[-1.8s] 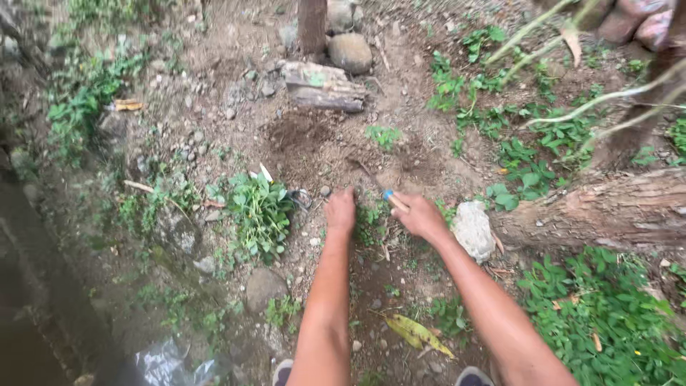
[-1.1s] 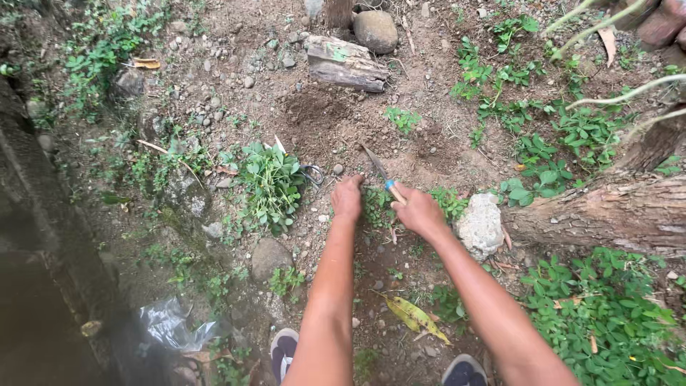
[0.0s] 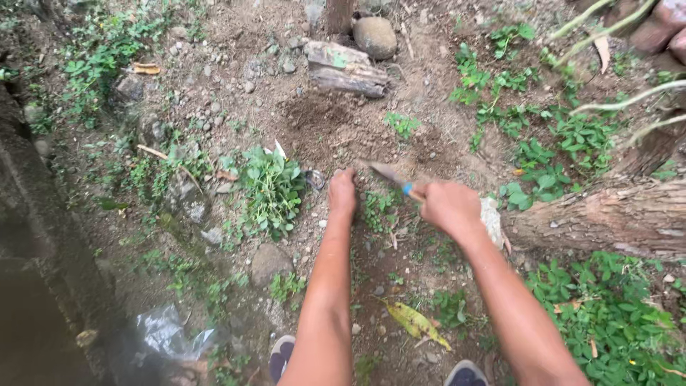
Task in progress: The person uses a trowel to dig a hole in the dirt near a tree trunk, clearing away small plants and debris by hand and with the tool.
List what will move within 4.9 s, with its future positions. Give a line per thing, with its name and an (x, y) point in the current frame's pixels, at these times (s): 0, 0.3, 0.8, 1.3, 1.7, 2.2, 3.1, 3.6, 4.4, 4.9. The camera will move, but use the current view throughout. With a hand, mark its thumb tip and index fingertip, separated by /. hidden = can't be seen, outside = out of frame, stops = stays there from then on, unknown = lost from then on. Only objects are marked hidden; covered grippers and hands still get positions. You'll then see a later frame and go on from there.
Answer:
trowel with wooden handle and blue band: (402, 184) (388, 185) (396, 180) (390, 185) (398, 180) (396, 166) (397, 161) (388, 178) (380, 178) (382, 184)
left hand: (352, 175)/(354, 180) (350, 169)/(355, 159) (353, 157)/(356, 157) (352, 167)/(357, 165) (355, 176)/(358, 173) (351, 149)/(351, 140) (360, 152)/(361, 148) (355, 165)/(357, 164) (347, 168)/(352, 167) (353, 175)/(356, 174)
right hand: (430, 202)/(413, 195) (405, 206)/(408, 210) (425, 200)/(406, 190) (412, 213)/(406, 197) (413, 205)/(410, 189) (421, 189)/(410, 175) (425, 184)/(402, 175) (406, 201)/(402, 189) (389, 206)/(391, 188) (402, 201)/(395, 196)

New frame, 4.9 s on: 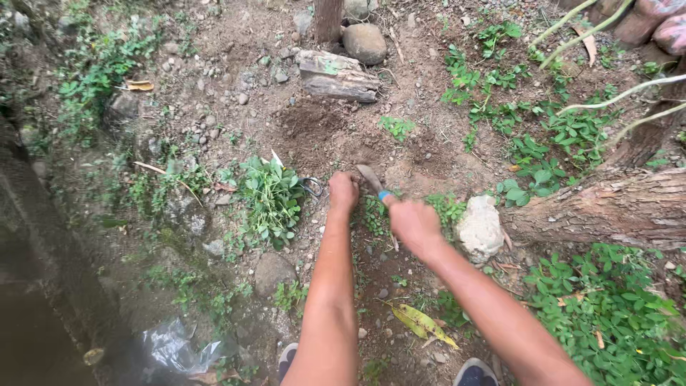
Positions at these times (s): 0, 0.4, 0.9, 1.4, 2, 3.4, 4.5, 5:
trowel with wooden handle and blue band: (381, 191) (396, 179) (389, 178) (397, 185) (397, 178) (389, 193) (382, 186) (391, 181)
left hand: (352, 182)/(355, 181) (349, 179)/(352, 180) (351, 179)/(354, 174) (349, 174)/(348, 170) (353, 170)/(357, 162) (347, 177)/(352, 170) stops
right hand: (401, 206)/(395, 202) (415, 200)/(409, 188) (408, 197)/(401, 181) (428, 202)/(406, 190) (427, 202)/(406, 185) (406, 211)/(403, 204) (392, 204)/(391, 195) (410, 207)/(407, 203)

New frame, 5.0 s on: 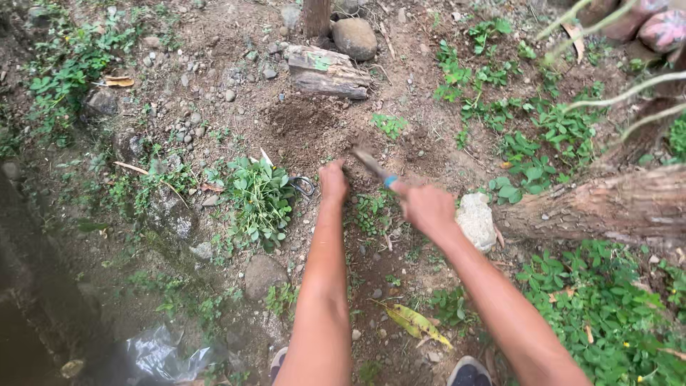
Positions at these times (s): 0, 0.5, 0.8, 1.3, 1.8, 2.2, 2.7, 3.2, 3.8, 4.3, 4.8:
trowel with wooden handle and blue band: (386, 177) (383, 175) (377, 184) (401, 168) (388, 166) (396, 167) (415, 170) (422, 181) (419, 184) (426, 184) (439, 194)
left hand: (338, 176)/(343, 160) (337, 173)/(344, 160) (340, 176)/(345, 161) (337, 179)/(343, 165) (338, 185)/(343, 174) (338, 189)/(346, 175) (355, 183)/(365, 174) (375, 195)/(375, 189) (378, 194)/(381, 194) (379, 189)/(384, 182) (392, 184)/(391, 185)
right hand: (406, 202)/(402, 198) (396, 198)/(395, 179) (382, 201)/(388, 195) (417, 193)/(413, 176) (418, 189)/(399, 180) (423, 190)/(403, 173) (448, 194)/(427, 172) (457, 200)/(435, 180) (453, 207)/(430, 184) (460, 206)/(440, 186) (467, 215)/(453, 195)

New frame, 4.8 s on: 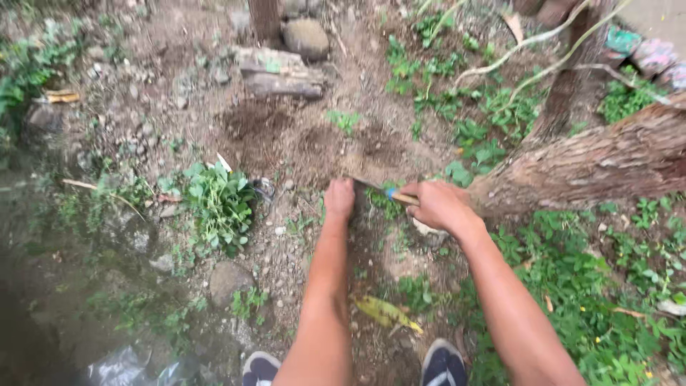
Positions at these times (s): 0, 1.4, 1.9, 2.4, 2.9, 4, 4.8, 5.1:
trowel with wooden handle and blue band: (386, 191) (335, 211) (324, 242) (318, 218) (299, 215) (302, 197) (292, 196) (294, 187)
left hand: (349, 184)/(349, 185) (288, 208)/(288, 202) (297, 207)/(297, 194) (276, 186)/(274, 183) (293, 175)/(292, 158) (280, 175)/(278, 174) (267, 169)/(261, 172) (266, 164)/(263, 159)
right hand: (413, 209)/(399, 191) (366, 225)/(352, 209) (354, 268)/(337, 247) (348, 237)/(331, 222) (321, 240)/(312, 220) (325, 217)/(320, 207) (327, 215)/(307, 203) (327, 206)/(310, 193)

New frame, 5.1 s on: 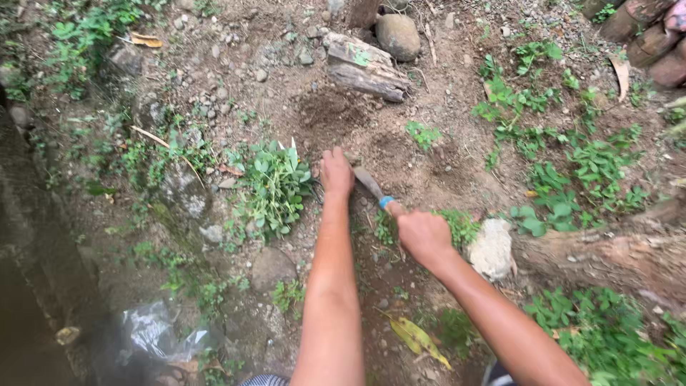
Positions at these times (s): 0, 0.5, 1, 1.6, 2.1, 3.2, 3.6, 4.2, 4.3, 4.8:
trowel with wooden handle and blue band: (381, 196) (381, 201) (385, 206) (380, 208) (371, 207) (375, 216) (374, 201) (394, 194) (386, 190) (398, 176)
left hand: (343, 160)/(341, 154) (342, 164)/(343, 165) (323, 161)/(325, 164) (320, 178)/(323, 169) (316, 191)/(319, 177) (326, 204)/(324, 196) (341, 185)/(339, 169) (346, 146)/(347, 138) (345, 155)/(350, 144) (340, 149)/(340, 141)
right hand: (411, 225)/(394, 206) (403, 235)/(386, 211) (413, 234)/(396, 216) (408, 233)/(390, 213) (396, 232)/(380, 211) (395, 236)/(385, 220) (393, 222)/(390, 215) (414, 223)/(406, 205) (399, 217)/(394, 194) (423, 201)/(409, 189)

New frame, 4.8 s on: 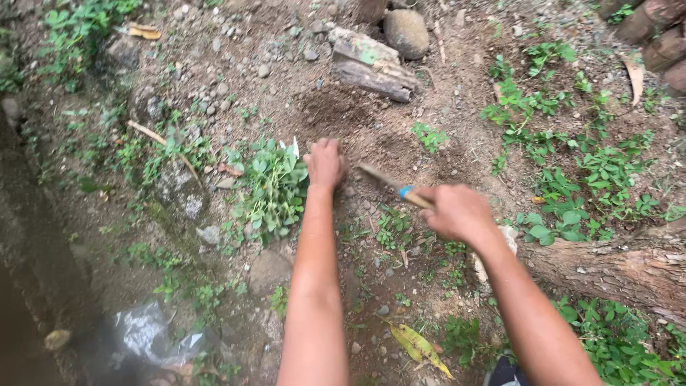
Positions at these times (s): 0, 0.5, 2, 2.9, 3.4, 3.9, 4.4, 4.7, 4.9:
trowel with wooden handle and blue band: (400, 189) (366, 199) (407, 224) (381, 212) (394, 197) (388, 207) (408, 236) (368, 231) (363, 204)
left hand: (339, 155)/(339, 146) (328, 147)/(328, 149) (325, 189)/(325, 193) (342, 203)/(343, 197) (326, 211)/(329, 207) (306, 214)/(306, 208) (304, 205)/(302, 201) (321, 212)/(320, 196) (320, 215)/(318, 199)
right hand: (426, 216)/(411, 201) (395, 229)/(384, 213) (448, 249)/(421, 232) (408, 238)/(394, 220) (422, 224)/(406, 207) (425, 232)/(402, 221) (441, 262)/(421, 249) (385, 251)/(383, 243) (386, 233)/(386, 230)

